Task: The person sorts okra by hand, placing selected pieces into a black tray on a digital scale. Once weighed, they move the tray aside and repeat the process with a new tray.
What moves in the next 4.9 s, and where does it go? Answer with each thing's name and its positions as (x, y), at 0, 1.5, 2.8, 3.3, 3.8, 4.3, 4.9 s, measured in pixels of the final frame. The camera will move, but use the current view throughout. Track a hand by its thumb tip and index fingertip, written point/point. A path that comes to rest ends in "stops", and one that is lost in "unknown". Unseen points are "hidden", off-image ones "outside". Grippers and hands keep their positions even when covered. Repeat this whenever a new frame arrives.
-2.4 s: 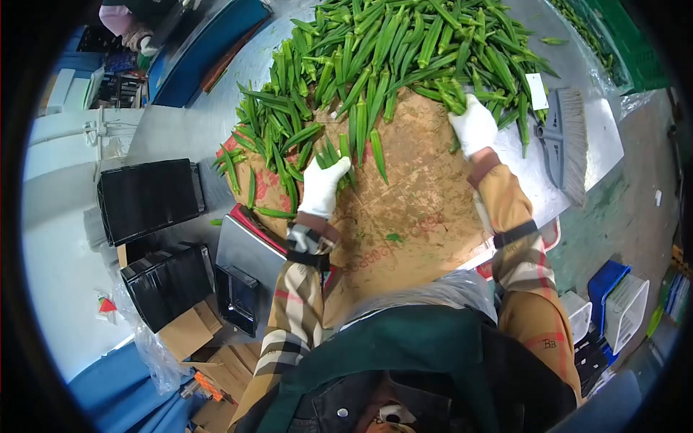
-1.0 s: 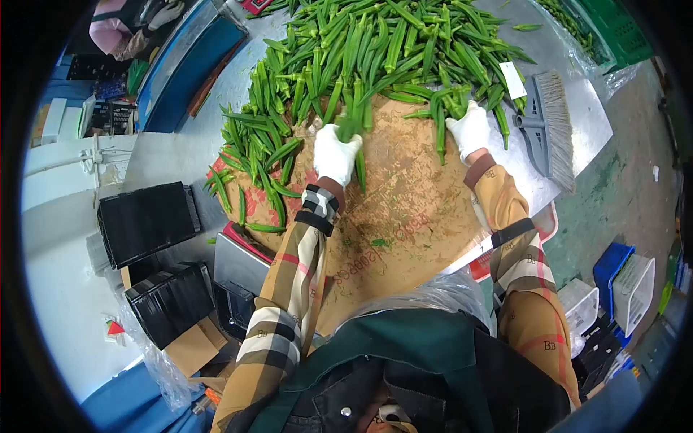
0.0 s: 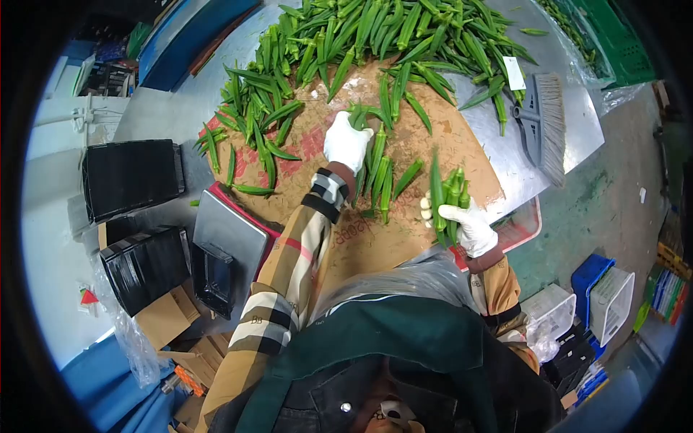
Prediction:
black plastic tray: (213, 279) (213, 279) (213, 279) (213, 279) (213, 279) (217, 270) (212, 249)
bunch of green okra: (361, 121) (382, 212) (200, 280) (207, 282) (207, 282) (214, 272) (210, 252)
left hand: (370, 131)/(354, 122) (363, 218)/(371, 193) (152, 280)/(178, 263) (155, 323)/(168, 304) (186, 305)/(185, 298) (213, 296)/(210, 290) (201, 279)/(202, 271)
right hand: (441, 209)/(432, 194) (395, 219)/(386, 201) (175, 282)/(181, 270) (318, 218)/(314, 221) (323, 227)/(320, 227) (344, 219)/(340, 219) (386, 198)/(399, 193)

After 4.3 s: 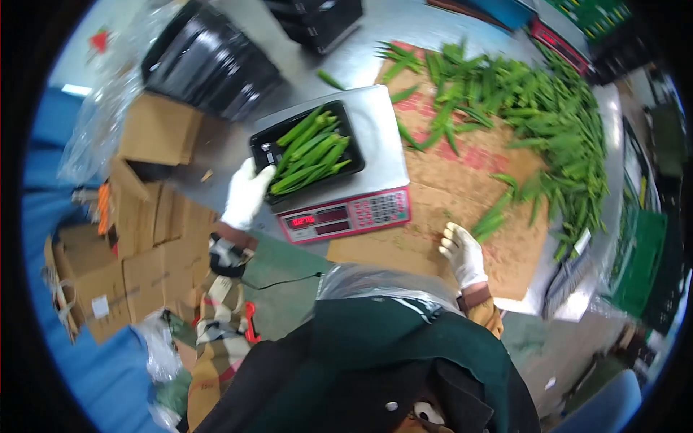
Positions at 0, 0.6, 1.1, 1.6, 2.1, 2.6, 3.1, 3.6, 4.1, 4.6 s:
black plastic tray: (307, 153) (367, 140) (362, 161) (368, 139) (401, 22) (407, 16) stops
black plastic tray: hidden hidden hidden hidden hidden hidden (165, 38) (313, 142) (307, 150) (307, 150)
bunch of green okra: (311, 152) (371, 142) (363, 163) (368, 142) (402, 23) (407, 15) stops
single okra pod: hidden (487, 231) (442, 183) (388, 157) hidden hidden hidden hidden hidden hidden
left hand: (270, 169)/(270, 160) (324, 150)/(325, 143) (322, 167)/(322, 159) (319, 146)/(324, 143) (378, 22)/(378, 23) outside (153, 47)/(156, 45) (314, 193)/(316, 177) (331, 172)/(337, 144) (547, 190)/(559, 174)
right hand: (458, 229)/(449, 225) (478, 239)/(484, 243) (444, 201)/(451, 182) (444, 226)/(449, 208) (469, 228)/(474, 216) (467, 221)/(471, 210) (457, 236)/(461, 222) (478, 236)/(480, 228) (520, 188)/(536, 178) (533, 221)/(543, 212)

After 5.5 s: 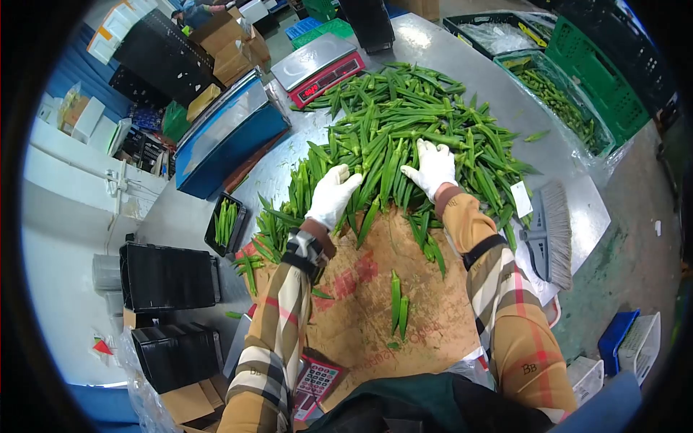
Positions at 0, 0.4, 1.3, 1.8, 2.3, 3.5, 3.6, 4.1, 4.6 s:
bunch of green okra: hidden hidden hidden (385, 352) (381, 333) (408, 371) (400, 361) (369, 362) (357, 362)
handful of green okra: hidden hidden (488, 302) (488, 302) (488, 302) (488, 302) (488, 302) (491, 299) (494, 330)
left hand: (359, 179)/(346, 167) (390, 232)/(375, 199) (369, 371)/(358, 350) (382, 360)/(377, 348) (381, 340)/(369, 328) (413, 364)/(425, 355) (409, 364)/(415, 356) (388, 363)/(389, 360) (374, 359)/(375, 356)
right hand: (405, 168)/(422, 141) (394, 214)/(398, 181) (439, 349)/(438, 338) (432, 348)/(436, 335) (440, 357)/(427, 342) (424, 354)/(418, 341) (443, 353)/(438, 341) (484, 311)/(494, 298) (499, 345)/(487, 327)

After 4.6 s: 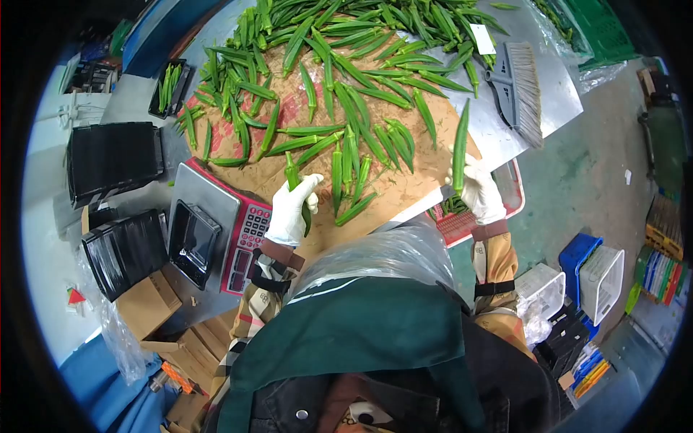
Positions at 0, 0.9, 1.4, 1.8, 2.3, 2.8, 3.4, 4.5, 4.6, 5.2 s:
bunch of green okra: (296, 186) (330, 170) (296, 153) (333, 148) (326, 157) (309, 148) (339, 176) (333, 179) (336, 181) (512, 193)
handful of green okra: (460, 148) (452, 154) (418, 121) (396, 130) (421, 107) (438, 76) hidden hidden hidden hidden
left hand: (315, 179)/(317, 180) (339, 176)/(329, 169) (301, 164)/(290, 154) (321, 161)/(319, 146) (317, 170)/(314, 155) (302, 154)/(296, 143) (290, 152)/(328, 151) (313, 169)/(336, 160) (317, 166)/(342, 155) (328, 125)/(324, 116)
right hand: (468, 168)/(451, 150) (439, 160)/(436, 153) (416, 138)/(425, 122) (393, 150)/(412, 120) (421, 127)/(432, 109) (445, 86)/(447, 69) (357, 180)/(348, 160) (333, 188)/(339, 158) (341, 188)/(342, 161) (505, 210)/(504, 157)

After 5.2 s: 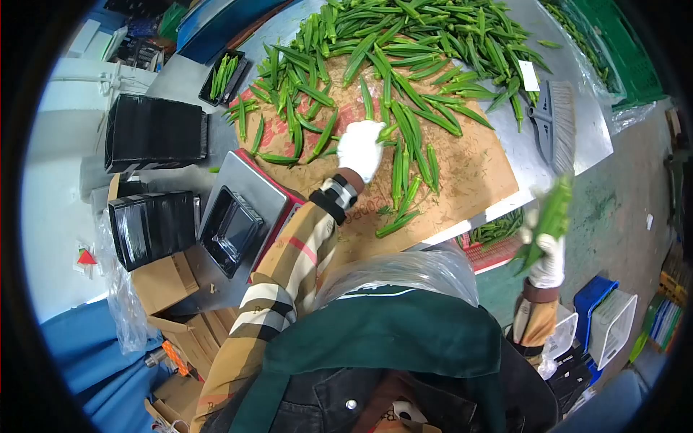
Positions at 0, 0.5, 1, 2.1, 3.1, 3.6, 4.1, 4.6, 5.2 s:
black plastic tray: (231, 231) (231, 231) (231, 231) (231, 231) (231, 231) (231, 217) (227, 218) (227, 218) (199, 102)
bunch of green okra: (550, 220) (451, 199) (376, 184) (201, 248) (201, 248) (218, 227) (229, 220) (229, 220) (197, 103)
left hand: (384, 140)/(382, 131) (380, 178)/(402, 167) (386, 194)/(392, 164) (174, 249)/(168, 237) (219, 261)/(215, 259) (227, 243)/(223, 242) (178, 275)/(178, 274) (199, 258)/(188, 256) (192, 132)/(197, 128)
right hand: (540, 236)/(542, 190) (441, 215)/(438, 194) (377, 225)/(397, 162) (383, 196)/(374, 183) (356, 205)/(350, 195) (360, 207)/(355, 197) (367, 205)/(362, 196) (366, 203)/(360, 194) (375, 189)/(370, 181)

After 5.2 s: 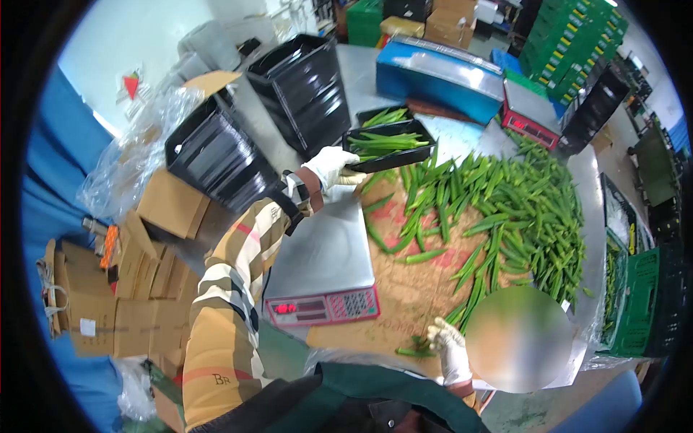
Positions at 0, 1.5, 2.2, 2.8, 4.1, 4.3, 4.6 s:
black plastic tray: (389, 146) (385, 117) stops
black plastic tray: hidden (187, 115) (308, 250) stops
bunch of green okra: (387, 144) (386, 115) stops
handful of green okra: hidden hidden (440, 330) (446, 326) (444, 337) (435, 325) (431, 290)
handful of green okra: hidden hidden (465, 333) (469, 329) (479, 301) (490, 319) (490, 310)
left hand: (357, 156)/(360, 156) (183, 138)/(180, 136) (339, 302)/(345, 291) (448, 330)/(446, 314) (447, 345)/(446, 335) (450, 331)/(447, 328) (451, 292)/(449, 288)
right hand: (442, 331)/(438, 321) (435, 349)/(436, 335) (468, 353)/(470, 349) (469, 329)/(477, 325) (478, 300)/(488, 295) (489, 317)/(489, 308) (486, 301)/(488, 296)

